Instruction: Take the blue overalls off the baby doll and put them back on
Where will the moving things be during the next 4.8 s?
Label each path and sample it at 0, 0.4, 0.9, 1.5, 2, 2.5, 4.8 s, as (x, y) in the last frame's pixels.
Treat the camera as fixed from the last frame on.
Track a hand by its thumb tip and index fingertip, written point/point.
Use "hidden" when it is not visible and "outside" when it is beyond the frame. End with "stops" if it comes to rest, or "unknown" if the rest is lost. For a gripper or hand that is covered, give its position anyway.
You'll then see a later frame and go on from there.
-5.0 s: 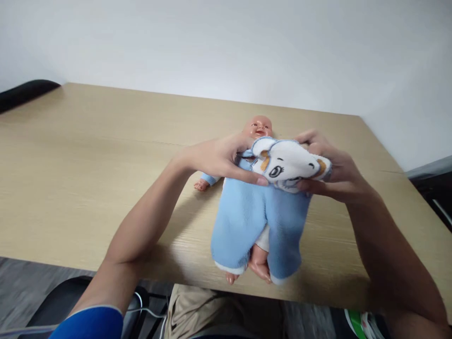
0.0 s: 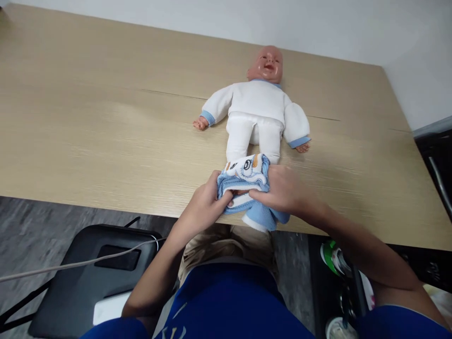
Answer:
blue overalls with elephant bib: (249, 188) (251, 193) (251, 185) (258, 165) (259, 166) (261, 171) hidden
left hand: (230, 191)/(228, 185) (232, 190)/(228, 186) (229, 183)/(221, 168) (232, 164)/(228, 156) (240, 165)/(229, 161) (253, 153)/(241, 137) unknown
right hand: (246, 188)/(255, 187) (251, 191)/(251, 179) (251, 189)/(244, 177) (250, 180)/(251, 160) (261, 169)/(261, 153) (272, 165)/(264, 152) unknown

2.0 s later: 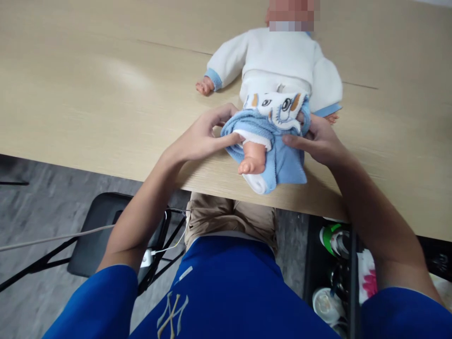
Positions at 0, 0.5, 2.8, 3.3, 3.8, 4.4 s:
blue overalls with elephant bib: (272, 139) (275, 146) hidden (297, 136) (302, 149) (289, 172)
left hand: (251, 135)/(238, 132) (268, 121)/(254, 100) unknown
right hand: (275, 141)/(275, 125) (289, 138)/(279, 125) unknown

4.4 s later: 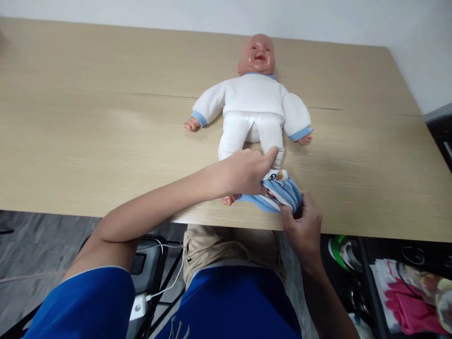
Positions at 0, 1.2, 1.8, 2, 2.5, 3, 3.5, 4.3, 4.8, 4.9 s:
blue overalls with elephant bib: (278, 191) (275, 175) (270, 171) (268, 172) (257, 162) (263, 165) (259, 159) (256, 151) stops
baby doll in white suit: (254, 111) (255, 112) (255, 114) (254, 114) (257, 120) (260, 128) (261, 134) (259, 134) stops
left hand: (263, 190)/(270, 163) (267, 179)/(265, 159) (269, 183)/(266, 175) (267, 188)/(258, 166) (232, 159)/(227, 153) (235, 152)/(232, 150) (230, 132)/(228, 133) (238, 119)/(227, 124) (227, 117)/(221, 125) (225, 132)/(221, 131)
right hand: (282, 203)/(285, 200) (275, 190)/(292, 173) unknown

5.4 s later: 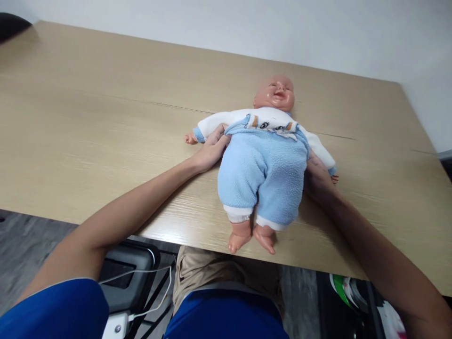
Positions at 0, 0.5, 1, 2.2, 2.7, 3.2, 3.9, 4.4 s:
left hand: (238, 131)/(230, 138) (244, 122)/(236, 128) (237, 134)/(228, 139) (238, 125)/(234, 131) (231, 118)/(227, 125) (230, 122)/(225, 127) (228, 127)/(227, 127) (219, 132)/(219, 123)
right hand: (294, 152)/(290, 153) (298, 144)/(298, 149) (295, 145)/(295, 157) (304, 137)/(305, 147) (305, 117)/(304, 134) (233, 107)/(233, 104) (239, 104)/(234, 89) (233, 115)/(231, 108)

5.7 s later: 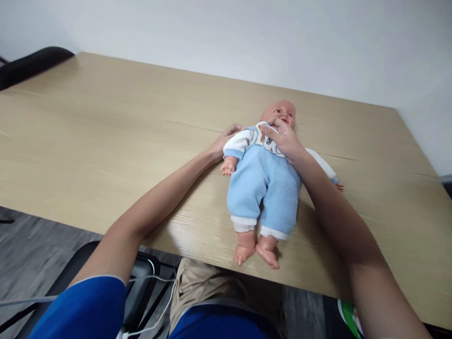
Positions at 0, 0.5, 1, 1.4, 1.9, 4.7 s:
right hand: (261, 123)/(266, 129) (261, 120)/(268, 129) (263, 119)/(271, 129) (285, 139)/(290, 147) (318, 187)/(325, 171) (306, 163)/(303, 160)

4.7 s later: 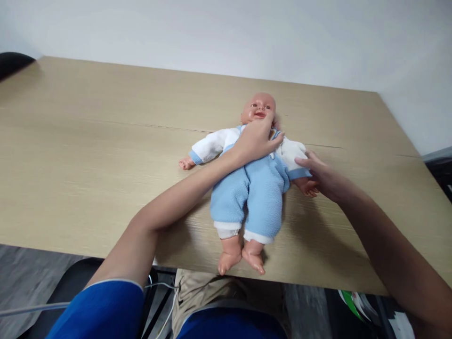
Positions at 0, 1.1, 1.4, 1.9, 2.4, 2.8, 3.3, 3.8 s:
baby doll in white suit: (253, 167) (254, 166) (254, 166) (255, 165) (255, 167) (255, 169) (257, 170) (261, 177)
left hand: (280, 134)/(278, 129) (290, 156)/(283, 155) (286, 154)/(283, 149) (293, 137)/(289, 138) (288, 214)/(282, 194) (236, 255)/(218, 218) (235, 253)/(219, 221) (258, 216)/(253, 196)
right hand: (291, 157)/(289, 153) (287, 166)/(289, 172) (288, 166)/(298, 160) (293, 174)/(299, 160) unknown

